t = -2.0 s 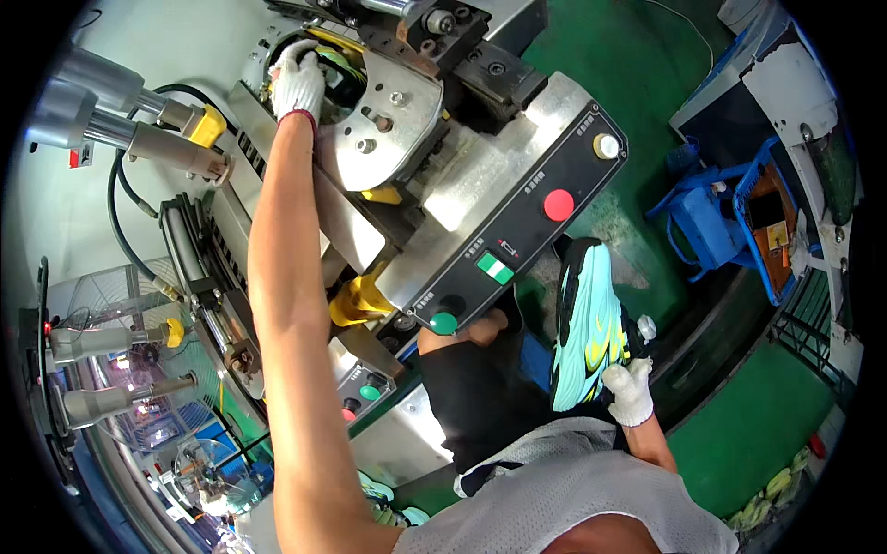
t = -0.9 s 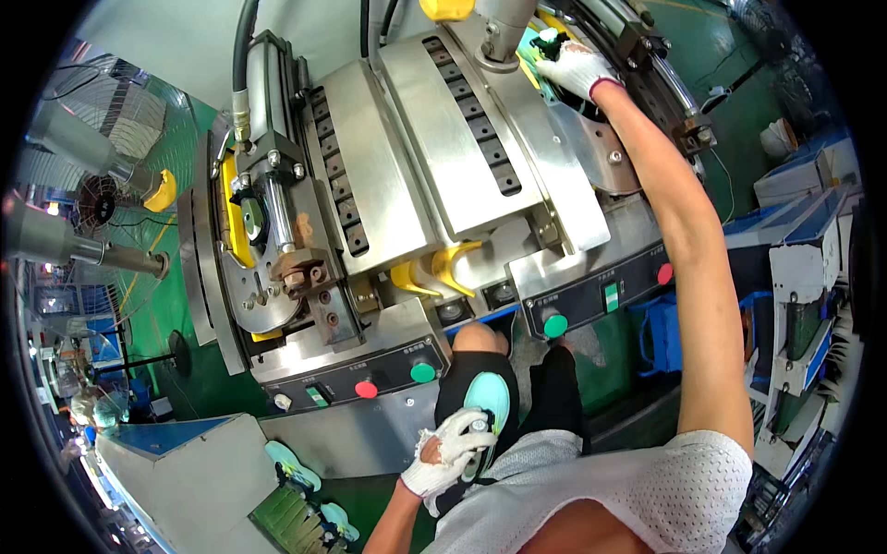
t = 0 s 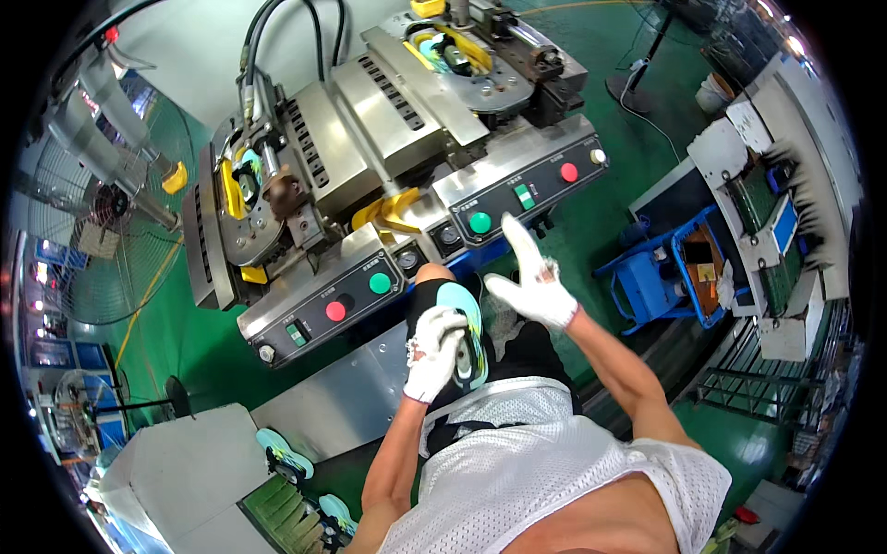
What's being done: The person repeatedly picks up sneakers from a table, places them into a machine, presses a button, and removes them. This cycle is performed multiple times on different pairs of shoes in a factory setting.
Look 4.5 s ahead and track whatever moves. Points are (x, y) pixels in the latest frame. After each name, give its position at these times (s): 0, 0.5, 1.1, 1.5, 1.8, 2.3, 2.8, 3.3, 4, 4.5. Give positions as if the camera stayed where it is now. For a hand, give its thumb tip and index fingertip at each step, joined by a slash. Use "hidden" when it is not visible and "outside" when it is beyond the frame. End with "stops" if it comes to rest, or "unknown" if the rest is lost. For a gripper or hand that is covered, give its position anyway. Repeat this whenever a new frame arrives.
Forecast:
mint green sneaker: (459, 334) (656, 272) (776, 277) hidden hidden hidden hidden (803, 260) hidden hidden
mint green sneaker: (284, 456) (284, 456) (284, 456) (284, 456) (284, 456) (290, 448) (332, 412) (542, 332) (770, 199) hidden
left hand: (457, 333)/(462, 323) (667, 320)/(698, 308) (530, 359)/(535, 339) (432, 376)/(428, 365) (329, 471)/(321, 470) (294, 444)/(283, 452) (328, 416)/(318, 417) (491, 344)/(496, 298) (522, 361)/(516, 332) (417, 387)/(405, 377)
right hand: (489, 287)/(508, 224) (625, 321)/(665, 303) (784, 266)/(783, 275) (688, 293)/(699, 288) (534, 290)/(535, 262) (475, 313)/(458, 283) (393, 424)/(367, 384) (520, 373)/(541, 318) (760, 197)/(766, 190) (590, 251)/(595, 234)

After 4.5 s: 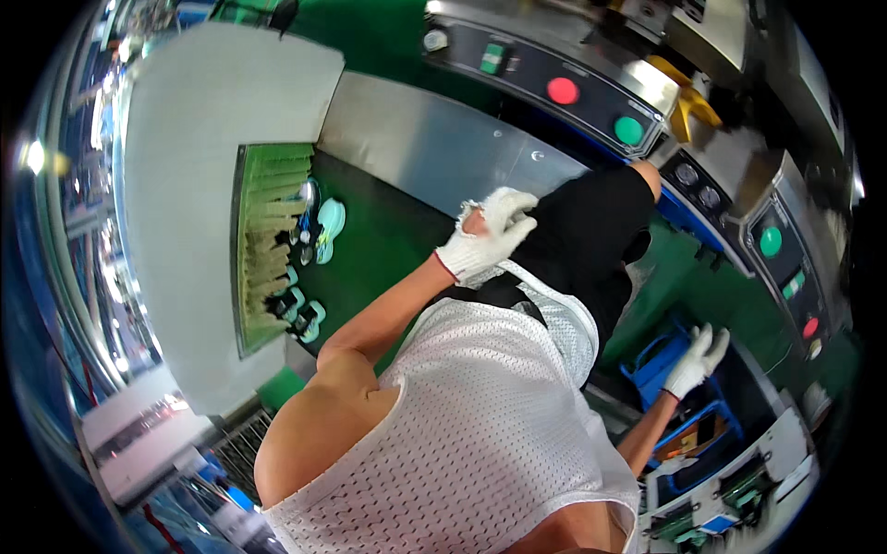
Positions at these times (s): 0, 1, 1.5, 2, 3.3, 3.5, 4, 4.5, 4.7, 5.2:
mint green sneaker: (308, 321) (324, 324) (360, 278) (431, 192) (653, 293) (646, 292) (643, 277) (704, 344) stops
left hand: (524, 224)/(528, 203) (304, 326)/(301, 337) (343, 283)/(342, 280) (418, 189)/(415, 177) (636, 137)/(632, 133) (628, 201)/(639, 184) (621, 272)/(632, 235) (754, 243)/(785, 212) (826, 197)/(839, 165) unknown
right hand: (712, 336)/(725, 332) (666, 204)/(666, 158) (633, 224)/(641, 177) (462, 221)/(467, 176) (633, 329)/(648, 296) (625, 327)/(641, 298) (619, 312)/(641, 289) (676, 361)/(680, 339) (648, 348)/(673, 351) (667, 360)/(675, 351)

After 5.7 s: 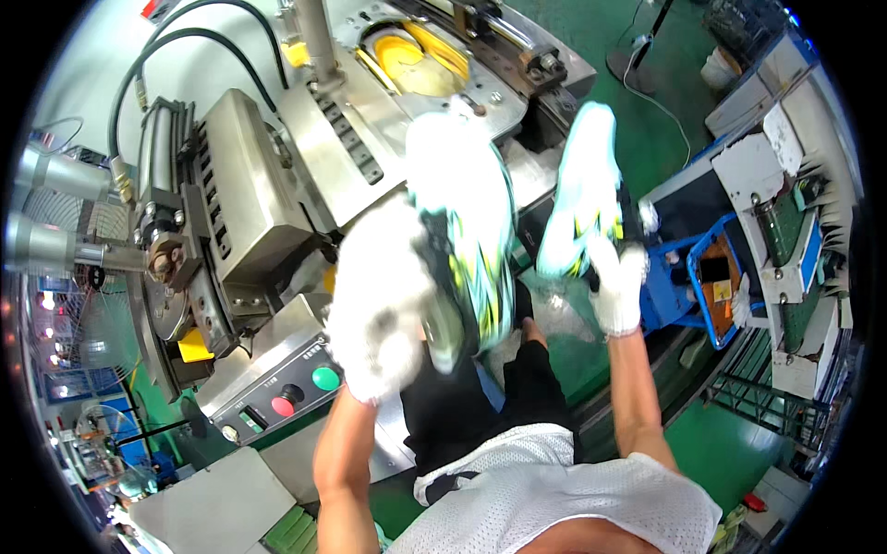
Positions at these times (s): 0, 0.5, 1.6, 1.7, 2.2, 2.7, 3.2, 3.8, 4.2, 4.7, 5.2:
mint green sneaker: (460, 229) (414, 401) (627, 374) (660, 371) (801, 310) (810, 296) hidden hidden hidden hidden hidden
mint green sneaker: (588, 194) (409, 56) (428, 48) (428, 48) (428, 48) hidden hidden hidden hidden hidden hidden
mint green sneaker: (349, 553) (349, 553) (349, 553) (349, 553) (349, 553) (349, 553) (349, 553) (373, 537) (319, 514) (340, 500) (374, 490)
left hand: (409, 268)/(409, 240) (410, 437)/(427, 423) (608, 395)/(631, 387) (637, 402)/(664, 396) (578, 433)/(596, 415) (509, 409)/(509, 391) (386, 465)/(373, 454) (393, 530)/(376, 532) (346, 514)/(330, 487) (327, 468)/(317, 419) (361, 454)/(342, 415)
right hand: (590, 240)/(591, 218) (393, 66)/(413, 51) (560, 433)/(622, 381) (587, 423)/(656, 382) (804, 305)/(801, 314) (810, 303)/(812, 314) (533, 354)/(529, 324) (447, 403)/(430, 380) (379, 468)/(373, 455) (423, 458)/(405, 434) (439, 478)/(414, 445)

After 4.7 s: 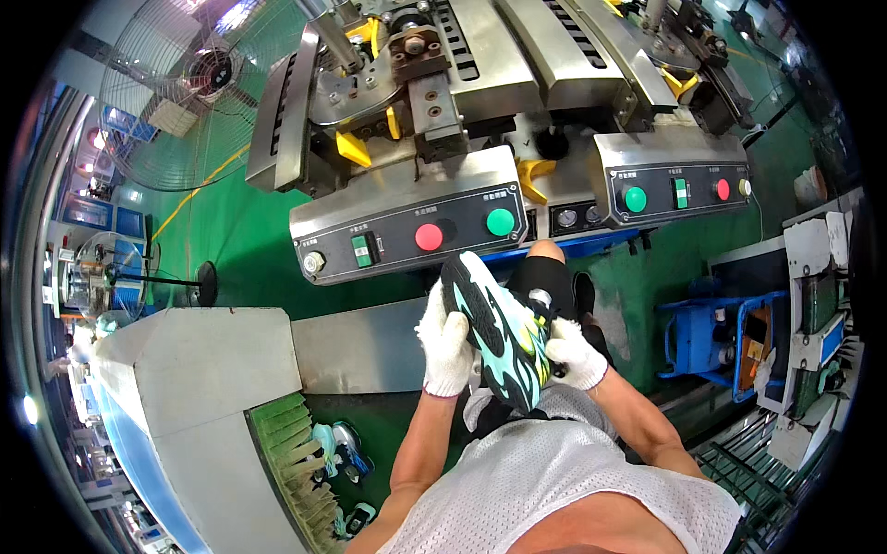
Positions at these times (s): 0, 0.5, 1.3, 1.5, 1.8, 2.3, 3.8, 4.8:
mint green sneaker: (499, 332) (525, 337) (528, 322) (533, 318) (536, 306) (549, 300) (402, 65) (375, 82)
mint green sneaker: hidden hidden (372, 64) (372, 64) (372, 64) (373, 86) (312, 360) (374, 360)
left hand: (457, 314)/(449, 271) (476, 324)/(469, 280) (438, 322)/(435, 286) (424, 318)/(417, 280) (371, 221)/(364, 183) (387, 88)/(356, 78) (354, 379)/(330, 371) (371, 366)/(351, 352)
right hand: (538, 347)/(513, 326) (545, 372)/(521, 338) (545, 361)/(531, 326) (548, 363)/(529, 324) (551, 356)/(539, 318) (556, 354)/(554, 313) (395, 72)/(412, 61) (477, 305)/(477, 243)

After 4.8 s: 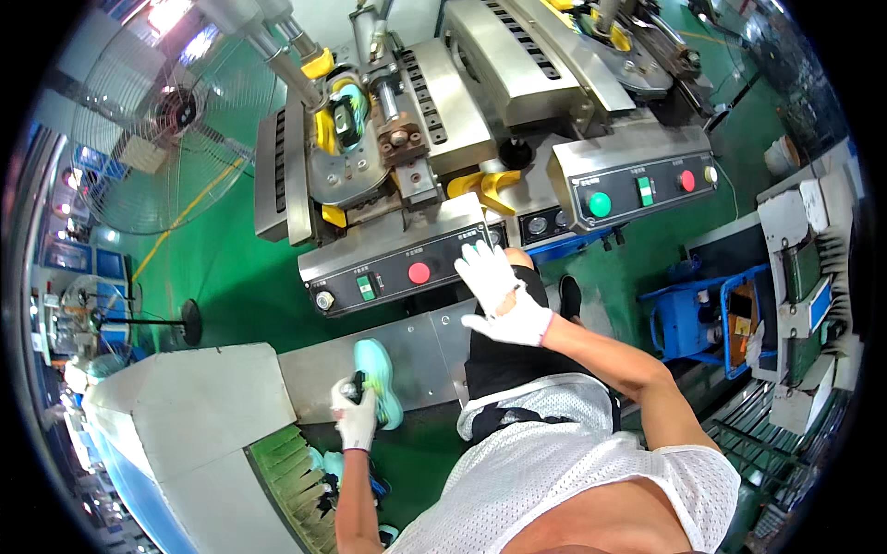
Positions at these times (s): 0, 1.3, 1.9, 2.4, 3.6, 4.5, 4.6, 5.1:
mint green sneaker: hidden (577, 56) (577, 56) (577, 56) (577, 56) (577, 56) (568, 58) (599, 44)
mint green sneaker: (373, 385) (801, 267) hidden hidden hidden hidden hidden hidden
mint green sneaker: hidden hidden (397, 553) (422, 550) (534, 305) (662, 289) (654, 296) (662, 276)
left hand: (369, 390)/(348, 379) (580, 345)/(570, 324) (386, 487)/(380, 488) outside (563, 328)/(557, 300) (587, 62)/(560, 34) (575, 48)/(551, 26) (594, 15)/outside
right hand: (466, 321)/(459, 262) (804, 267)/(806, 278) (567, 290)/(566, 259) (567, 264)/(545, 240) (543, 332)/(547, 288) (662, 321)/(650, 319) (640, 341)/(651, 325) (657, 312)/(657, 303)

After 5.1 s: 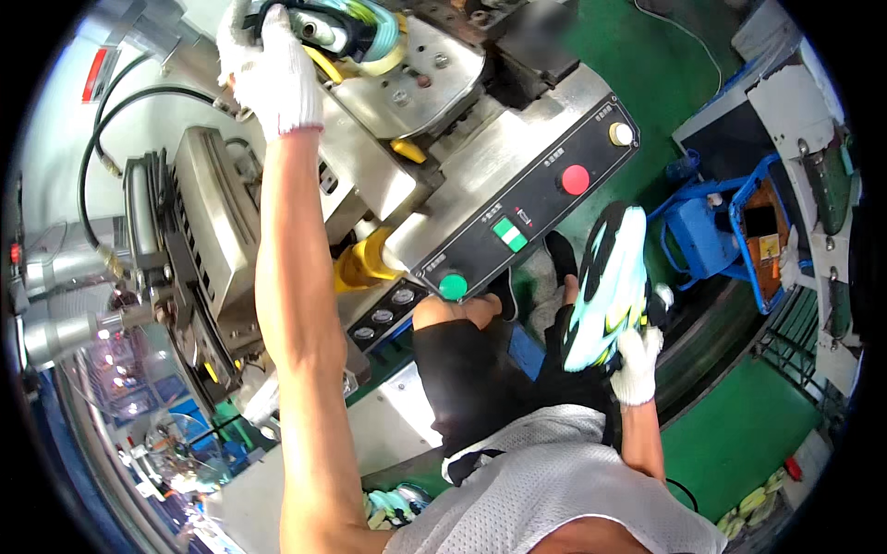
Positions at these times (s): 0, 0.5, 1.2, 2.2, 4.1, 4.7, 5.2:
mint green sneaker: (330, 28) (459, 386) (452, 385) (789, 343) hidden hidden hidden
mint green sneaker: hidden hidden hidden hidden (193, 357) (215, 256) (183, 330)
mint green sneaker: (613, 288) (341, 39) (305, 96) hidden hidden hidden hidden
silver and blue sneaker: hidden hidden hidden hidden (415, 445) (446, 400) (386, 380)
left hand: (279, 9)/outside (456, 416)/(459, 400) (452, 412)/(451, 396) (700, 482)/(731, 492) (371, 489)/(348, 455) (217, 258)/(199, 261) (173, 332)/(155, 331)
right hand: (618, 333)/(622, 312) (359, 22)/outside (349, 200)/(338, 126) (767, 377)/(791, 357) (398, 429)/(393, 428) (457, 469)/(415, 411) (397, 434)/(397, 371)

